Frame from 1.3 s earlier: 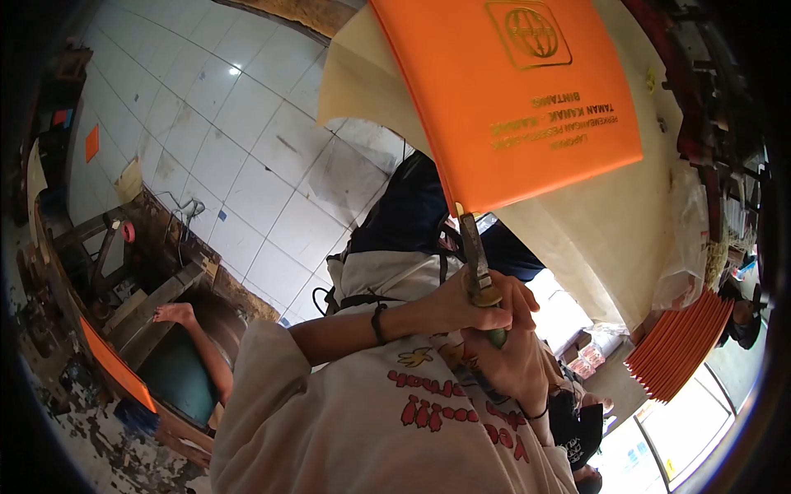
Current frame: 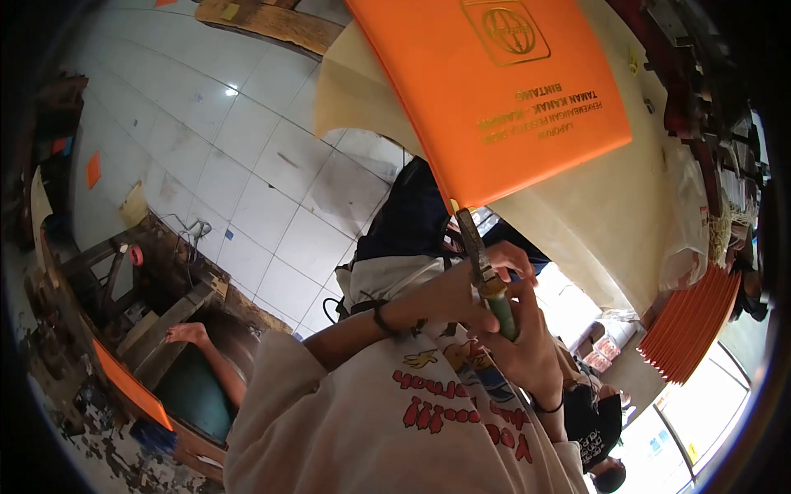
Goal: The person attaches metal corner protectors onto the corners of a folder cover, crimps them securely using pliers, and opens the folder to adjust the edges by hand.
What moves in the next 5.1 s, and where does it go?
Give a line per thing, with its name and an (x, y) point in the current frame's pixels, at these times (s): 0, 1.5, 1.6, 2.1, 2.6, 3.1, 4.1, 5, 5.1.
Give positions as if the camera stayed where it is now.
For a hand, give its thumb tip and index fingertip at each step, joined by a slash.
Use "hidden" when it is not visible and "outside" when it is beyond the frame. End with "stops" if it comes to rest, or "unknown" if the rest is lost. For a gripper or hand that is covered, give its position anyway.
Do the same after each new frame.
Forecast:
orange folder cover with gold lettering: (497, 56) (495, 59) (495, 63) (495, 67) (493, 68) (494, 70) stops
left hand: (510, 322)/(525, 275) (442, 187)/(453, 169) (438, 190)/(446, 168) (439, 184)/(447, 168) (441, 185)/(454, 176) (438, 186)/(451, 179) (441, 186)/(454, 177) (504, 327)/(517, 276) (506, 324)/(512, 285)
right hand: (480, 326)/(487, 296) (486, 335)/(465, 299) (485, 332)/(457, 294) (495, 342)/(458, 286) (489, 340)/(453, 289) (490, 341)/(453, 290) (473, 316)/(474, 286) (473, 333)/(474, 292) (474, 331)/(479, 287)

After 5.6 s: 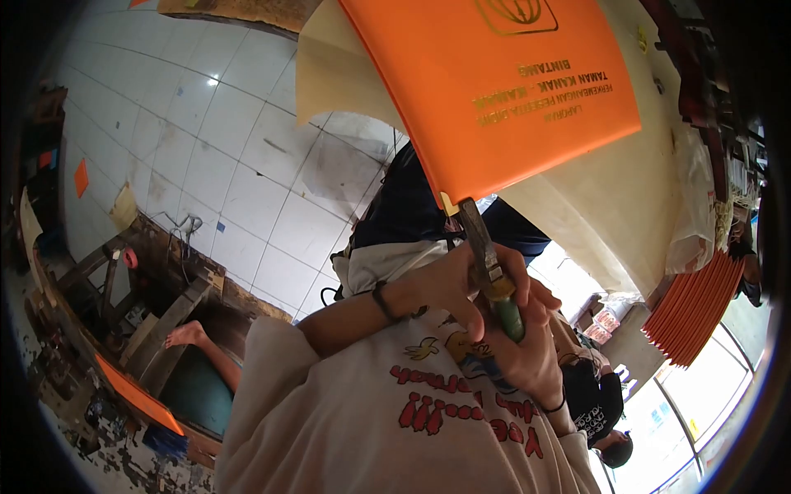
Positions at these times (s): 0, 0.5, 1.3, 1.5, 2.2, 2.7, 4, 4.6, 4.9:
orange folder cover with gold lettering: (504, 44) (504, 44) (504, 44) (504, 44) (537, 20) (566, 77) (586, 107) stops
green-handled pliers: (494, 279) (497, 273) (501, 266) (492, 263) (588, 274) (593, 268) (562, 271) (558, 271) (554, 257)
left hand: (498, 336)/(513, 297) (524, 309)/(513, 305) (510, 318)/(527, 278) (489, 311)/(508, 270) (411, 148)/(474, 63) (530, 188)/(591, 157) (557, 256)/(622, 213) (555, 255)/(622, 205) (550, 254)/(619, 208)
right hand: (483, 327)/(486, 283) (486, 318)/(487, 285) (498, 295)/(508, 283) (482, 304)/(491, 296) (567, 304)/(556, 280) (568, 292)/(559, 270) (533, 295)/(541, 299) (527, 277)/(534, 282) (527, 268)/(531, 271)

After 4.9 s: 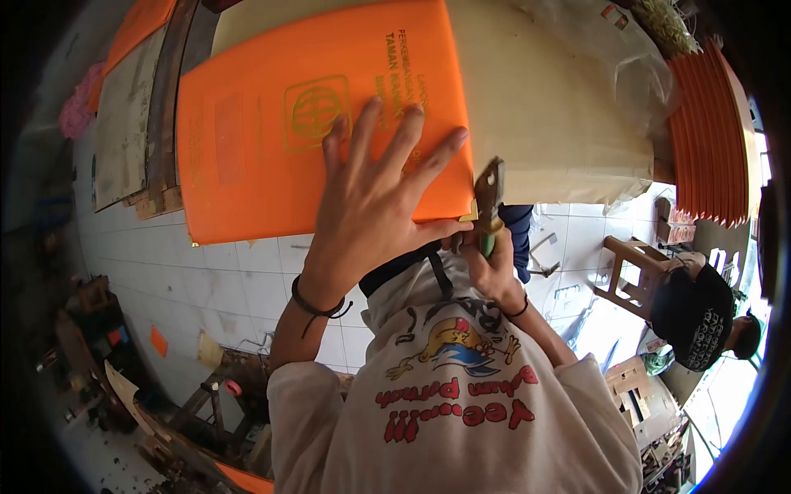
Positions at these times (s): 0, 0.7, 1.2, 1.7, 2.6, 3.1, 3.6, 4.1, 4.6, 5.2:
orange folder cover with gold lettering: (321, 120) (314, 119) (298, 155) (255, 156) (228, 158) (238, 155) (236, 151) (239, 151) (231, 147) (257, 164)
green-handled pliers: (487, 216) (567, 199) (509, 157) (451, 145) (512, 199) (527, 209) (538, 199) (502, 174) (448, 115) (463, 139)
left hand: (446, 225)/(459, 139) (280, 222)/(254, 144) (310, 260)/(258, 209) (297, 259)/(246, 204) (321, 248)/(310, 219) (342, 231)/(349, 192) (339, 240)/(336, 196) (356, 242)/(358, 190) (320, 238)/(358, 178) (352, 210)/(375, 175)
right hand: (468, 243)/(468, 244) (528, 234)/(520, 227) (489, 205)/(476, 192) (448, 191)/(436, 182) (491, 252)/(485, 234) (511, 260)/(505, 240) (522, 251)/(515, 232) (492, 232)/(479, 218) (438, 182)/(431, 172) (443, 196)/(457, 195)

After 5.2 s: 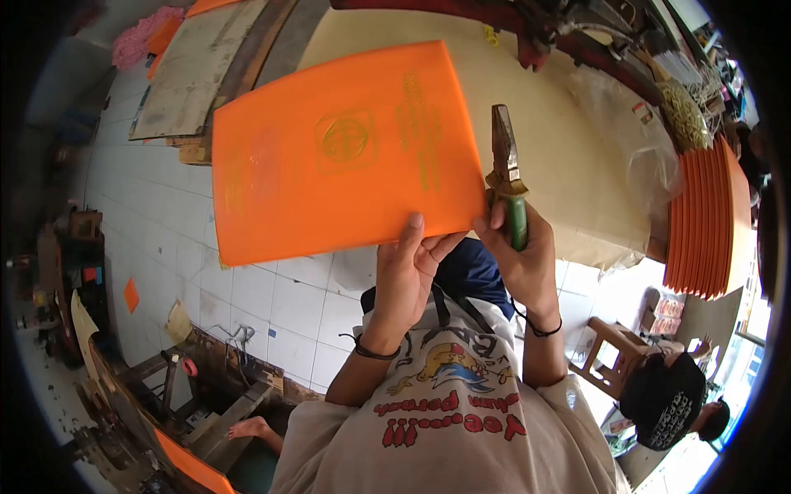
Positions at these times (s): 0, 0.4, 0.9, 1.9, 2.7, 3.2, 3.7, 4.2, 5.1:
orange folder cover with gold lettering: (344, 148) (360, 162) (349, 148) stops
green-handled pliers: (509, 183) (527, 293) (518, 287) (508, 257) (523, 272) (518, 279) (517, 278) (516, 275) (520, 271)
left hand: (413, 212)/(433, 192) (429, 220)/(442, 196) (416, 195)/(420, 177) (435, 189)/(442, 173) (440, 192)/(448, 182) (449, 204)/(450, 193) (443, 213)/(450, 192) (438, 212)/(441, 190) (435, 210)/(443, 191)
right hand: (483, 223)/(494, 225) (512, 337)/(504, 318) (511, 328)/(502, 318) (489, 281)/(486, 257) (512, 328)/(497, 297) (504, 325)/(489, 297) (499, 315)/(488, 298) (498, 318)/(487, 281) (512, 311)/(493, 284)

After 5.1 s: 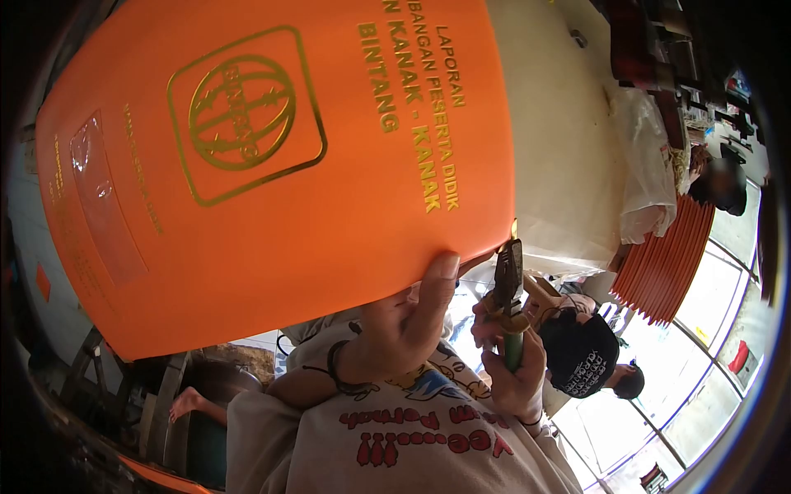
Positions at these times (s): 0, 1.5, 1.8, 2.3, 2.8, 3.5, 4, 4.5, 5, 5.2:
orange folder cover with gold lettering: (266, 146) (269, 141) (271, 131) (272, 130) (259, 123) (260, 144) (256, 150) (259, 125) (268, 126) (271, 128)
green-handled pliers: (508, 311) (500, 305) (504, 307) (505, 303) (500, 301) (511, 305) (505, 301) (511, 291) (534, 301) (526, 298)
left hand: (430, 256)/(436, 211) (439, 248)/(450, 206) (437, 248)/(446, 208) (457, 267)/(471, 224) (521, 343)/(522, 321) (532, 346)/(523, 337) (530, 328)/(520, 329) (527, 331)/(549, 286) (463, 260)/(491, 211) (454, 229)/(486, 200)
right hand: (493, 354)/(476, 326) (486, 336)/(491, 305) (491, 339)/(488, 316) (490, 329)/(487, 311) (473, 345)/(479, 305) (478, 346)/(498, 290) (484, 331)/(482, 292) (491, 341)/(495, 297) (512, 363)/(507, 347) (510, 361)/(497, 336)

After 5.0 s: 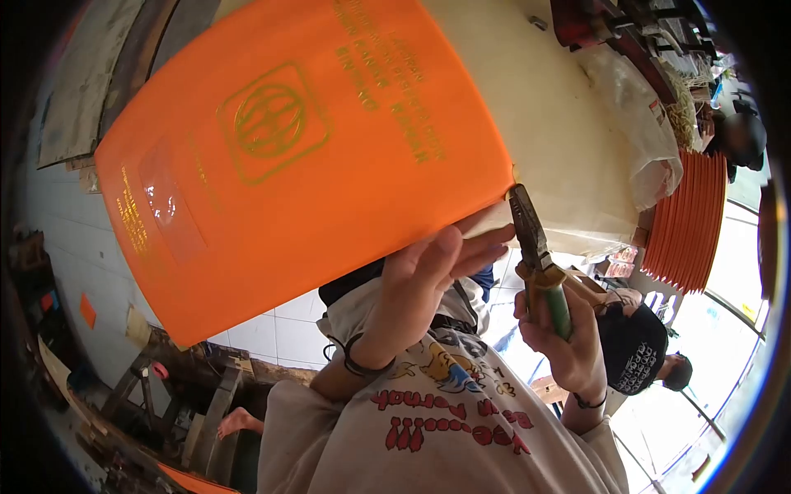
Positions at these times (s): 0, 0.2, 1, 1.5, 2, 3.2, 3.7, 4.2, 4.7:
green-handled pliers: (541, 269) (536, 269) (526, 276) (524, 274) (520, 272) (523, 272) (518, 271) (513, 266) (522, 279)
left hand: (443, 218)/(476, 186) (432, 196)/(470, 177) (435, 209)/(464, 180) (438, 207)/(469, 175) (437, 205)/(472, 179) (438, 209)/(463, 179) (436, 205)/(462, 177) (436, 203)/(462, 176) (505, 332)/(563, 277)
right hand: (529, 332)/(522, 318) (528, 333)/(512, 308) (527, 342)/(494, 291) (525, 342)/(491, 290) (519, 337)/(484, 296) (510, 297)/(508, 281) (495, 291)/(498, 276) (498, 287)/(495, 285) (509, 313)/(508, 283)

